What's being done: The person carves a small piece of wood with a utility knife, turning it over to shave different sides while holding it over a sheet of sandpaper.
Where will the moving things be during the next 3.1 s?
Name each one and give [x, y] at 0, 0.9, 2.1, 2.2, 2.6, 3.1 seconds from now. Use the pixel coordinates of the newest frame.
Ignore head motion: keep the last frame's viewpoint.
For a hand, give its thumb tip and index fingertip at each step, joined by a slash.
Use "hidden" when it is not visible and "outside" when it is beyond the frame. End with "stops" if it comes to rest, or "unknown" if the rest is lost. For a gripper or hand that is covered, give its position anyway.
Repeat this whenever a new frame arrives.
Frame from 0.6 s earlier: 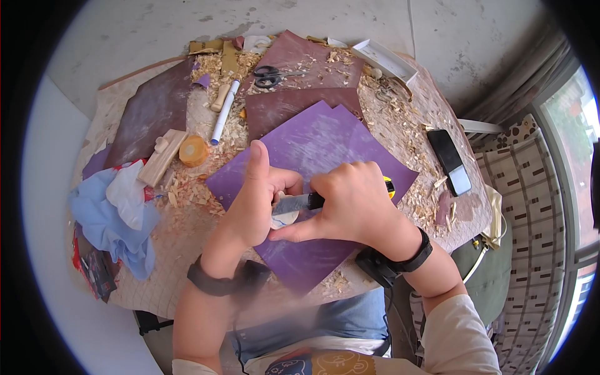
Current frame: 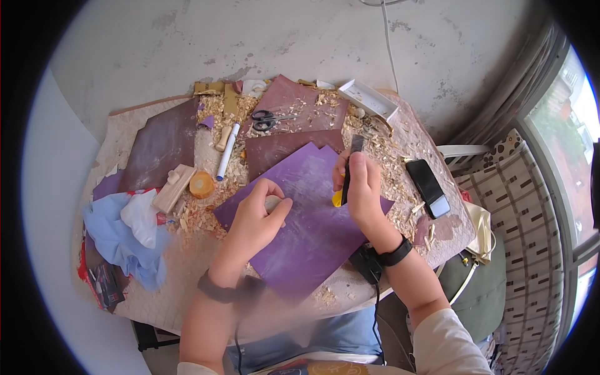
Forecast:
small round wood piece: [272, 203] [266, 196] [275, 204] [269, 202] [258, 177] [249, 182]
black and yellow utility knife: [347, 178] [312, 154] [336, 202] [341, 192] [307, 148] [287, 188]
left hand: [289, 201]/[281, 202] [267, 182]/[272, 191] [271, 212]/[273, 193] [267, 207]/[269, 191] [254, 184]/[264, 164] [265, 195]/[257, 166]
right hand: [349, 151]/[339, 172] [312, 165]/[313, 159] [342, 212]/[318, 197] [348, 204]/[329, 186] [316, 167]/[303, 134] [304, 204]/[278, 187]

